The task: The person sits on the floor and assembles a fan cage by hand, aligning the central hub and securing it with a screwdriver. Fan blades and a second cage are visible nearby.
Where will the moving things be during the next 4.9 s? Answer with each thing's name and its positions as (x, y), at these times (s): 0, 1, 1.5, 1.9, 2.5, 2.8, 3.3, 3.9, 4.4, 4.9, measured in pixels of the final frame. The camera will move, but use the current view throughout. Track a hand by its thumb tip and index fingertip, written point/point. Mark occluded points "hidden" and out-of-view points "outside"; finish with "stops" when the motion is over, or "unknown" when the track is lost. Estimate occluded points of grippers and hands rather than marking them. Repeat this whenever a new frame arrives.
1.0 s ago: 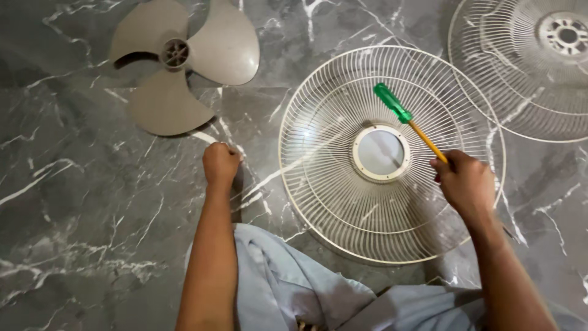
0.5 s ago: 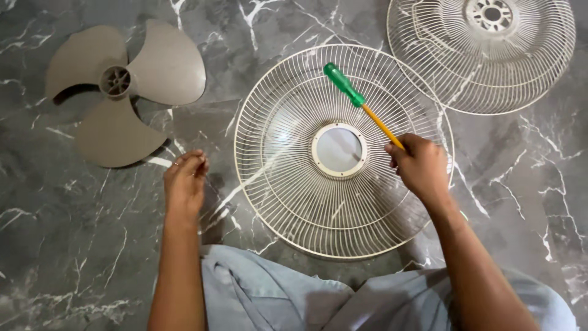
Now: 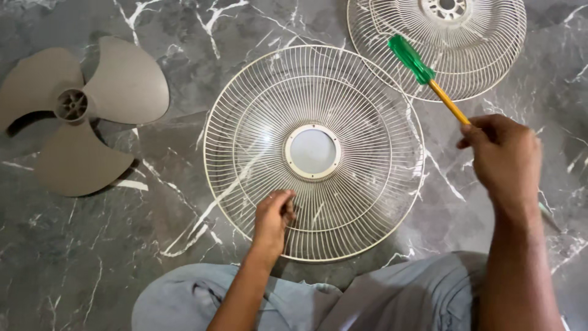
screwdriver with green handle and yellow shaft: (459, 116) (442, 131) (409, 162) stops
left hand: (287, 192)/(294, 194) (365, 240)/(357, 225) (287, 184)/(290, 179) (283, 180)/(286, 180) (278, 179)/(283, 178) (274, 182)/(278, 174) (279, 178)/(280, 175) (312, 187)/(311, 198) (315, 188)/(318, 200) (302, 184)/(304, 183)
right hand: (467, 126)/(467, 123) (447, 147)/(448, 136) (436, 158)/(434, 147) (339, 178)/(333, 168) (339, 176)/(334, 169) (333, 180)/(330, 171) (336, 185)/(331, 173) (313, 202)/(309, 187) (318, 194)/(316, 187) (365, 153)/(360, 153)

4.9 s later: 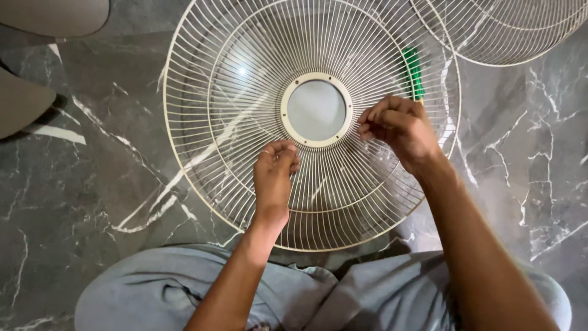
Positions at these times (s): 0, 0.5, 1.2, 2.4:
left hand: (291, 148)/(293, 145) (279, 141)/(279, 135) (268, 139)/(271, 134) (290, 139)/(292, 135)
right hand: (381, 117)/(375, 116) (331, 149)/(332, 135) (311, 181)/(318, 182) (327, 146)/(326, 139)

